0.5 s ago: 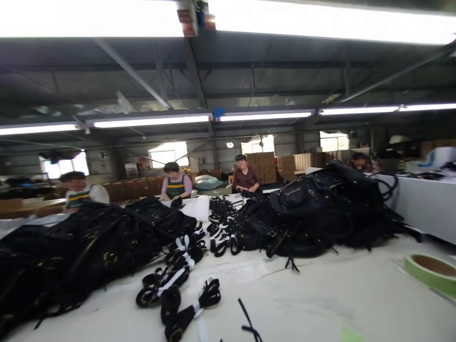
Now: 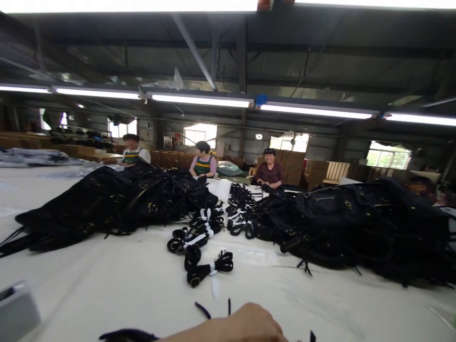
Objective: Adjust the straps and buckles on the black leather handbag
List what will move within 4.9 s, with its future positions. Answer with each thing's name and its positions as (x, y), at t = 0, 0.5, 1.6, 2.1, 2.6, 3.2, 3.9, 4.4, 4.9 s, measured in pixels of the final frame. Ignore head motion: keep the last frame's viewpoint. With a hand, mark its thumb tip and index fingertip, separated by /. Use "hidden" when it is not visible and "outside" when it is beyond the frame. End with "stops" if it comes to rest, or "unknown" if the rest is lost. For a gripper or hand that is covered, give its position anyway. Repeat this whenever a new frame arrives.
black leather handbag with gold buckles: (132, 336) outside outside outside outside outside outside outside outside
left hand: outside outside outside (66, 303)/(75, 312) outside unknown

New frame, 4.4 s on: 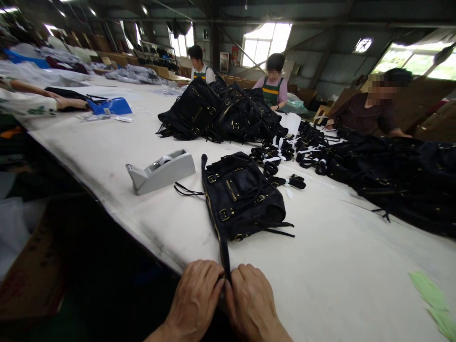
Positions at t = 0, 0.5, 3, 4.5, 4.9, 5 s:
black leather handbag with gold buckles: (241, 197) (240, 196) (240, 199) (264, 184) (277, 154) (283, 148)
left hand: (219, 279)/(224, 279) (213, 275)/(219, 281) (221, 262)/(214, 267) unknown
right hand: (234, 282)/(230, 288) (231, 287)/(227, 292) (224, 283)/(227, 286) (301, 217)/(289, 230) (333, 160)/(323, 180) (345, 147)/(330, 169)

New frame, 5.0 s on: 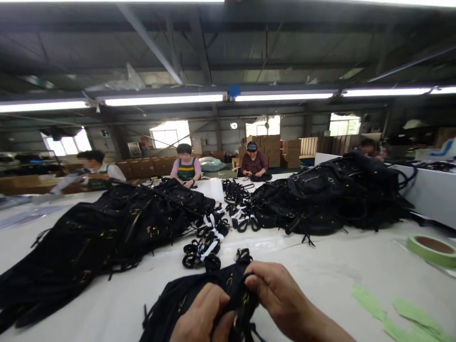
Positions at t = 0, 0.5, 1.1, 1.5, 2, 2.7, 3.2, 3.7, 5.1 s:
black leather handbag with gold buckles: (196, 306) (199, 325) (231, 341) (240, 320) (229, 330) (219, 340) (224, 329) (232, 327) (249, 318)
right hand: (244, 277)/(249, 297) (241, 280)/(238, 291) outside (307, 336)/(305, 317) unknown

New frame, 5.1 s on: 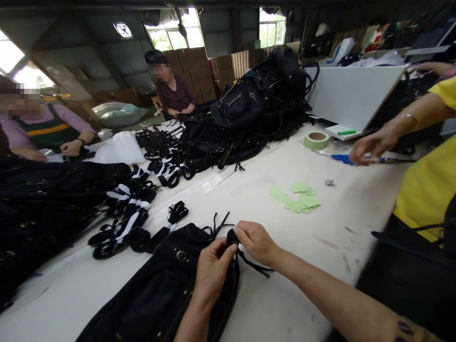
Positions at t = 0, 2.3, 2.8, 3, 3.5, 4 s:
black leather handbag with gold buckles: (162, 293) hidden hidden hidden (217, 266) (219, 265)

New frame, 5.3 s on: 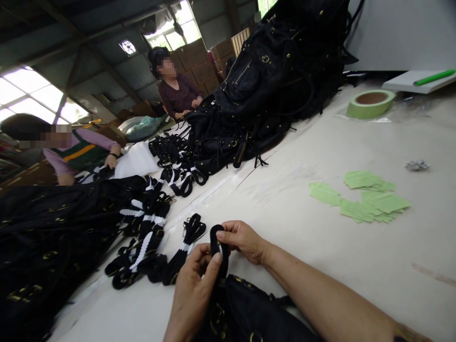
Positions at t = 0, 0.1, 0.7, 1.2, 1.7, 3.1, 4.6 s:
black leather handbag with gold buckles: (253, 315) (251, 314) (242, 321) (227, 328) (229, 325) (233, 324) outside
left hand: (220, 253)/(220, 252) (219, 251)/(219, 249) (213, 249)/(212, 246) (205, 253)/(203, 254) (206, 250)/(214, 246) (206, 278)/(212, 285) outside
right hand: (216, 234)/(219, 241) (216, 234)/(219, 240) (210, 238)/(216, 241) (206, 257)/(211, 249) (213, 239)/(218, 240) (219, 226)/(221, 234) (271, 295)/(260, 282)

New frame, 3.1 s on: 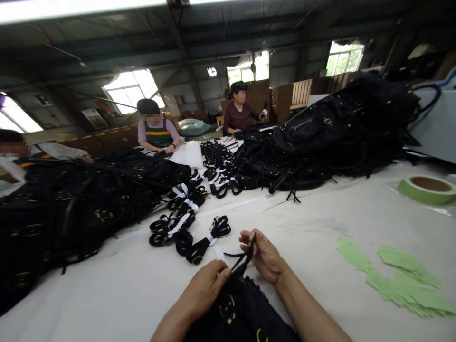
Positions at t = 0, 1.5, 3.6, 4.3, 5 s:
black leather handbag with gold buckles: (244, 312) outside (201, 324) (203, 326) (206, 341)
left hand: (229, 266)/(229, 276) outside/(200, 307) (208, 234)/(212, 243) stops
right hand: (256, 231)/(252, 238) (286, 301)/(279, 288) (212, 245)/(214, 246) (214, 246)/(212, 245) (217, 243)/(215, 245)

